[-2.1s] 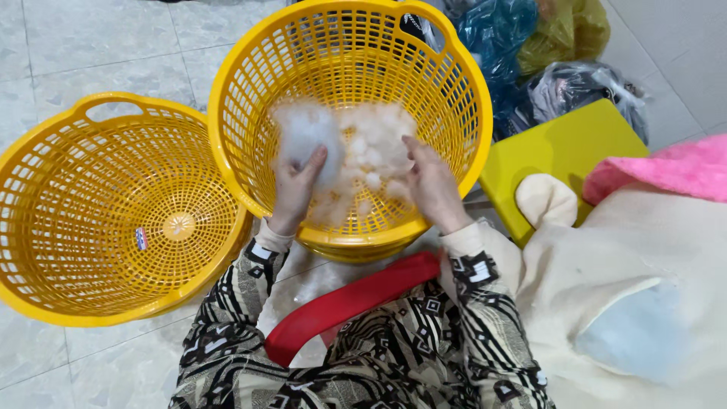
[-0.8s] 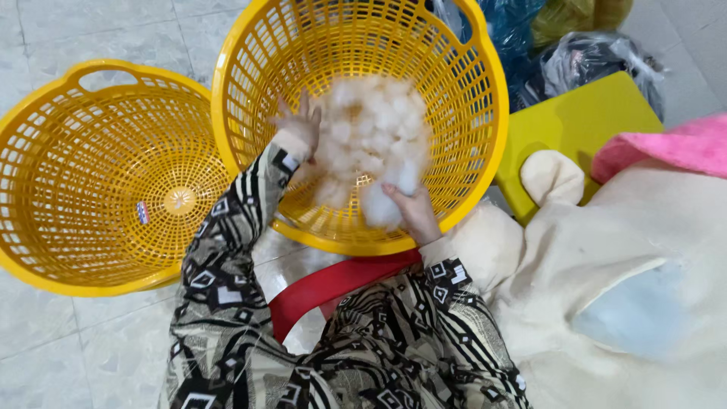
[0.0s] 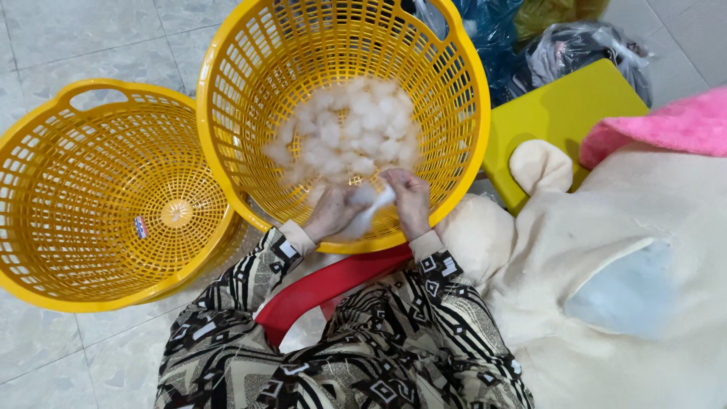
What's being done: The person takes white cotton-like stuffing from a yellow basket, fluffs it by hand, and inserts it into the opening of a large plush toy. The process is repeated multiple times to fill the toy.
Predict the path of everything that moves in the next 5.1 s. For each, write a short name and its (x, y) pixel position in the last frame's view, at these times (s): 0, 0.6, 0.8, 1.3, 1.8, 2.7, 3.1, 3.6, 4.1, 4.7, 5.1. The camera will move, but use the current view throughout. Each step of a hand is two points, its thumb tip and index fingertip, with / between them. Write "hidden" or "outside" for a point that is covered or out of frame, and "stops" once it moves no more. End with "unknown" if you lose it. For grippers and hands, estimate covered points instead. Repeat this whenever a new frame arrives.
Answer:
handful of white stuffing: (363, 209) (344, 178) (360, 181) (379, 178) (358, 167) (339, 158) (356, 183) (340, 175) (355, 173) (366, 188) (371, 189)
left hand: (368, 205)/(365, 197) (343, 171)/(338, 163) (349, 181)/(352, 173) (282, 106)/(293, 84) (368, 181)/(360, 153) (352, 178)/(333, 141) (360, 194)/(361, 187) (340, 169)/(343, 163) (344, 173)/(349, 157) (246, 155)/(234, 137) (360, 219)/(354, 169)
right hand: (386, 173)/(383, 170) (363, 185)/(391, 130) (359, 191)/(360, 172) (375, 177)/(373, 176) (365, 208)/(365, 166) (389, 166)/(393, 144) (367, 171)/(369, 168) (380, 171)/(390, 141) (363, 195)/(388, 142) (373, 193)/(372, 179) (370, 199)/(376, 191)

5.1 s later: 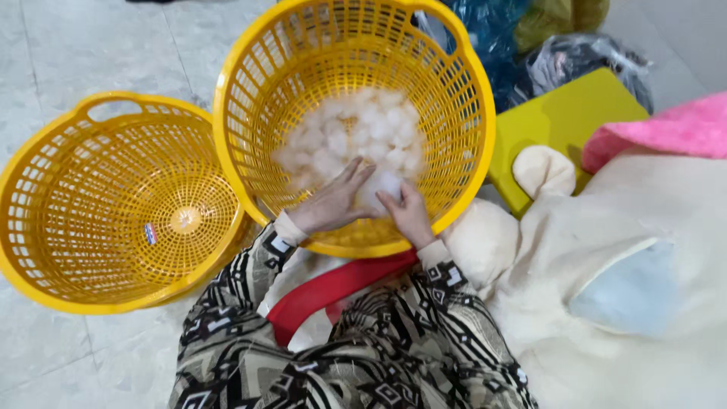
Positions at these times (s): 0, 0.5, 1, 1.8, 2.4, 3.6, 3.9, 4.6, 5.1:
handful of white stuffing: (382, 190) (361, 188) (367, 214) (335, 192) (348, 202) (338, 199) (364, 191) (373, 195) (387, 186)
left hand: (370, 219)/(365, 170) (364, 204)/(363, 168) (371, 216)/(378, 208) (343, 191)/(344, 181) (348, 204)/(356, 195) (311, 157)/(338, 152) (284, 108)/(287, 87) (368, 188)/(365, 189) (290, 116)/(291, 100)
right hand: (381, 200)/(386, 192) (403, 179)/(409, 158) (377, 196)/(375, 196) (387, 207)/(388, 174) (360, 196)/(361, 193) (356, 209)/(352, 205) (369, 197)/(367, 187) (370, 197)/(367, 193) (391, 186)/(384, 186)

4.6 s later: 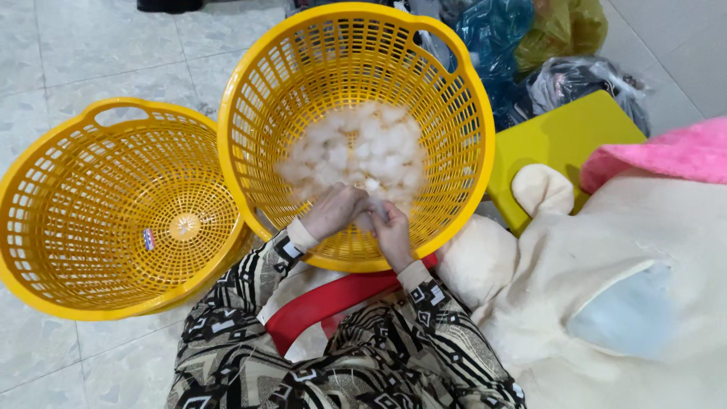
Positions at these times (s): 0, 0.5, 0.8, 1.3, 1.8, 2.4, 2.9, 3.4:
handful of white stuffing: (373, 209) (386, 201) (404, 194) hidden hidden hidden hidden hidden
yellow plastic basket with stuffing: (356, 136) (356, 136) (358, 134) (355, 137) (376, 125) (382, 146) (374, 135) (374, 135)
left hand: (369, 201)/(365, 203) (298, 129)/(300, 114) (366, 265)/(370, 238) (382, 285)/(377, 258) (449, 255)/(430, 232) (473, 266)/(472, 212) (530, 370)/(561, 288) (537, 371)/(546, 272)
right hand: (370, 211)/(367, 207) (391, 201)/(384, 201) (414, 185)/(408, 190) (387, 227)/(378, 175) (481, 307)/(489, 261) (602, 367)/(661, 330) (705, 375)/(723, 357) (697, 375)/(722, 358)

